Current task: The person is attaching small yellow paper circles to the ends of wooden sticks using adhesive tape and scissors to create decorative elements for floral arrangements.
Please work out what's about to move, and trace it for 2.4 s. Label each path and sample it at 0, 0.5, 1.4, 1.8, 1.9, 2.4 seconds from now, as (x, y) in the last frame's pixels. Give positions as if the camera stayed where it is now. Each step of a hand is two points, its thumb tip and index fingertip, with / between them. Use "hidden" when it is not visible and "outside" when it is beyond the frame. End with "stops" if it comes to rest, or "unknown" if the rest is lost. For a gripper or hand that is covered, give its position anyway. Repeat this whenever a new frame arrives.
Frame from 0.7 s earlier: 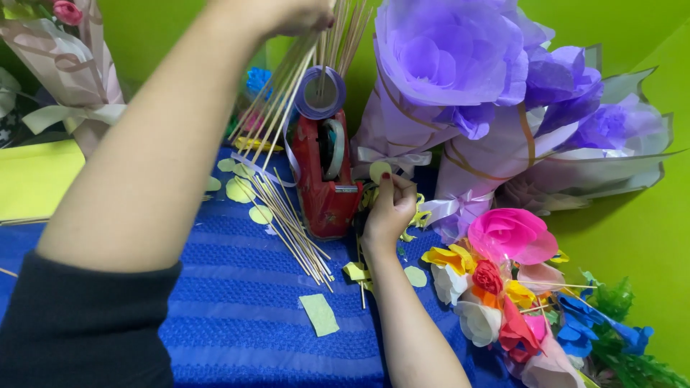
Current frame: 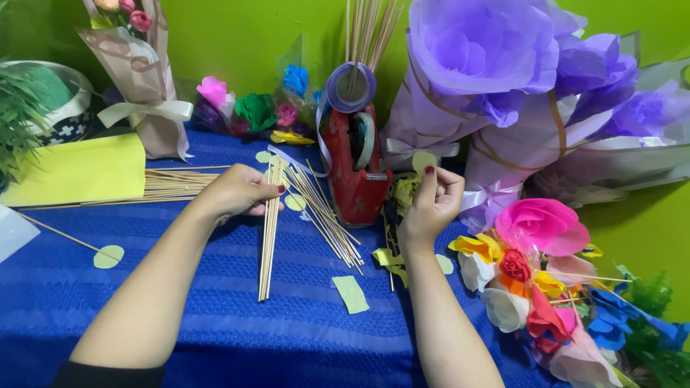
small yellow paper circle: (424, 163) (390, 176) (360, 188) (358, 191) (362, 192) (362, 199)
left hand: (288, 191)/(278, 198) (279, 204)/(272, 208) (298, 170)/(306, 172) (310, 184)/(319, 181) (313, 187)/(323, 185) (321, 192)/(328, 190)
right hand: (433, 170)/(434, 174) (399, 182)/(403, 184) (369, 184)/(372, 179) (370, 183)/(372, 183) (370, 182)/(377, 188) (364, 184)/(373, 187)

